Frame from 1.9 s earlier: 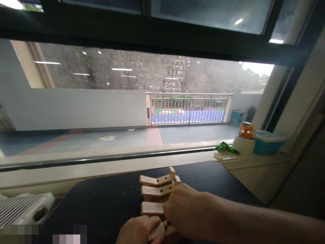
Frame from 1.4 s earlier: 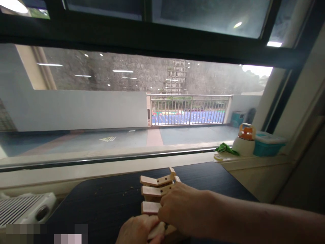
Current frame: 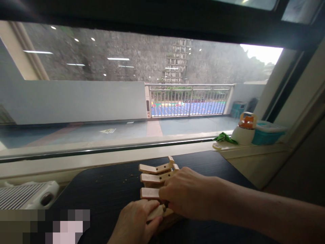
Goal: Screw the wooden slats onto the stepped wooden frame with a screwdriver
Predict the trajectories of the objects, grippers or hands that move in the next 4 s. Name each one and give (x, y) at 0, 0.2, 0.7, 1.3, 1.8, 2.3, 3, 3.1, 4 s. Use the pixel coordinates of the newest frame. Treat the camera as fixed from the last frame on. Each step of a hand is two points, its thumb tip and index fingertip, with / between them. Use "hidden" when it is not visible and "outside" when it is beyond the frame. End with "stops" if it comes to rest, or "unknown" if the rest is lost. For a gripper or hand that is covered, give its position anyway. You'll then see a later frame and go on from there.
black-handled screwdriver: (166, 203) (170, 197) (179, 183) (169, 201) (166, 204) (166, 197) (164, 204) (166, 199) (166, 205)
left hand: (159, 214)/(160, 217) (160, 214)/(160, 217) (157, 222)/(161, 208) (157, 220)/(160, 215) (157, 220)/(160, 217) (158, 218)/(161, 216) (152, 225)/(162, 208) (151, 228)/(163, 211) (160, 218)/(172, 216)
right hand: (171, 204)/(172, 204) (170, 204)/(173, 208) (179, 188)/(185, 193) (175, 202)/(172, 206) (172, 206)/(167, 207) (165, 196)/(165, 192) (160, 195)/(166, 195) (164, 200)/(166, 199) (165, 202)/(165, 203)

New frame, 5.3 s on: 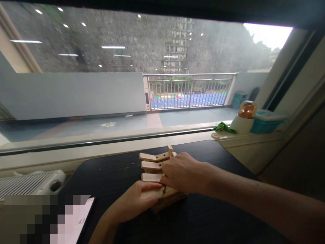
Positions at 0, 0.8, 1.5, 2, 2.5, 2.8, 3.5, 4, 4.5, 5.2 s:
left hand: (162, 197)/(170, 190) (162, 197)/(170, 190) (162, 197)/(172, 190) (161, 196)/(170, 196) (160, 197)/(168, 198) (159, 197)/(169, 196) (162, 196)/(171, 194) (162, 196)/(171, 197) (165, 195)/(175, 192) (162, 196)/(174, 193)
right hand: (165, 180)/(169, 180) (160, 179)/(167, 178) (174, 180)/(175, 181) (167, 182)/(167, 185) (166, 183)/(167, 188) (164, 180)/(166, 184) (170, 181)/(171, 186) (168, 180)/(166, 186) (166, 181)/(169, 182) (165, 179)/(168, 183)

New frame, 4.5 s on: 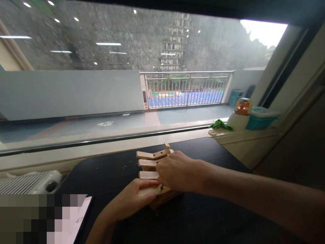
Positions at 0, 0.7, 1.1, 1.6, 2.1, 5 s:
left hand: (162, 192)/(172, 189) (159, 193)/(171, 190) (158, 193)/(169, 191) (158, 196)/(169, 187) (81, 204)/(88, 193) (162, 195)/(159, 197)
right hand: (163, 178)/(166, 179) (162, 176)/(165, 180) (167, 177)/(167, 183) (159, 173)/(164, 175) (161, 172)/(165, 175) unknown

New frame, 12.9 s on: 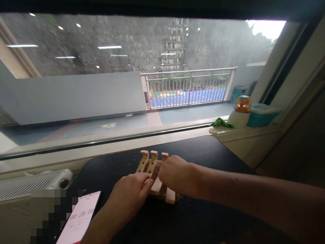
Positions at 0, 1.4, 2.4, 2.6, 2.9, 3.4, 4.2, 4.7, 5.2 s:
wooden frame with curved slats: (156, 177) (187, 215) (167, 175) (165, 172) (169, 175) (170, 175) (168, 177) (164, 171) (161, 173)
black-handled screwdriver: hidden (176, 168) (211, 153) (190, 187) (180, 197) (168, 199) (169, 203) (168, 197) (177, 193)
left hand: (151, 176)/(153, 180) (163, 183)/(160, 186) (159, 160)/(153, 152) (155, 168)/(142, 154) (164, 189)/(155, 172) (165, 186)/(158, 173) (164, 187)/(157, 173) (163, 186)/(157, 176) (162, 186)/(152, 171)
right hand: (168, 178)/(167, 182) (181, 172)/(175, 173) (206, 162)/(197, 155) (193, 190)/(184, 177) (181, 200)/(172, 188) (176, 201)/(166, 190) (174, 201)/(167, 195) (169, 192)/(162, 190) (181, 200)/(173, 194)

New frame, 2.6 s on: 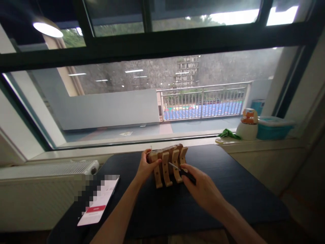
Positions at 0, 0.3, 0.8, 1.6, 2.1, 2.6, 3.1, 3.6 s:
black-handled screwdriver: (185, 173) (177, 182) (168, 183) (168, 184) (168, 182) (174, 177) (172, 183) (173, 182)
left hand: (160, 159)/(152, 150) (165, 176)/(160, 165) (166, 175)/(163, 166) (166, 175)/(162, 165) (165, 176)/(162, 169) (165, 174)/(158, 163) (167, 174)/(164, 171) (166, 175)/(163, 171)
right hand: (186, 174)/(181, 166) (177, 183)/(171, 176) (174, 185)/(167, 177) (172, 183)/(167, 180) (169, 178)/(165, 178) (177, 181)/(172, 178) (177, 188)/(170, 180) (180, 186)/(172, 177)

